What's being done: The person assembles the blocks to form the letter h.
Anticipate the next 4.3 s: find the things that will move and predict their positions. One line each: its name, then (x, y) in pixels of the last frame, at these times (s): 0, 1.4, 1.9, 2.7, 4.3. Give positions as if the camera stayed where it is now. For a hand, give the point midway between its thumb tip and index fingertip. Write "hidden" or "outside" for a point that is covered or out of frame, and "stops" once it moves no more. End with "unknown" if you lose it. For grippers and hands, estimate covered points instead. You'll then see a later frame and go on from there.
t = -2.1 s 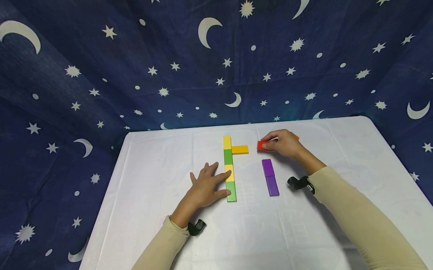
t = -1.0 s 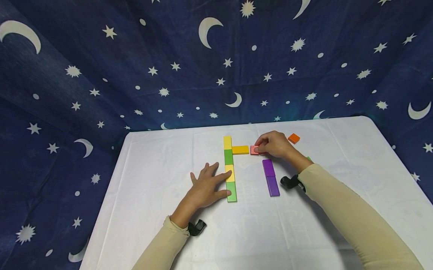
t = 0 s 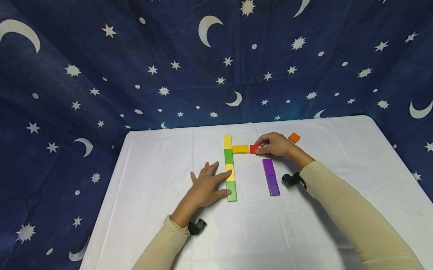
orange square block: (294, 138) (294, 138) (294, 138) (294, 137) (267, 148)
right hand: (257, 149) (257, 149) (269, 135) (297, 136) (270, 146)

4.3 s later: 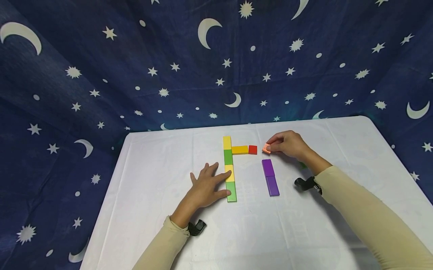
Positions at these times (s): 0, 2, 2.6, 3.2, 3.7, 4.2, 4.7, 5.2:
right hand: (269, 146) (265, 149) (265, 149) (265, 149) (258, 146) (259, 146) (288, 144) (306, 160)

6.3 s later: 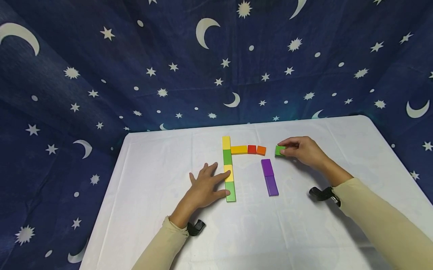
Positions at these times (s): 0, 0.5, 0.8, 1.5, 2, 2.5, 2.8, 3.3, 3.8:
green square block: (280, 151) (267, 153) (266, 155) (265, 158) stops
right hand: (282, 149) (270, 151) (269, 153) (269, 156) (269, 157) (268, 158) (269, 166) (270, 177) (270, 178)

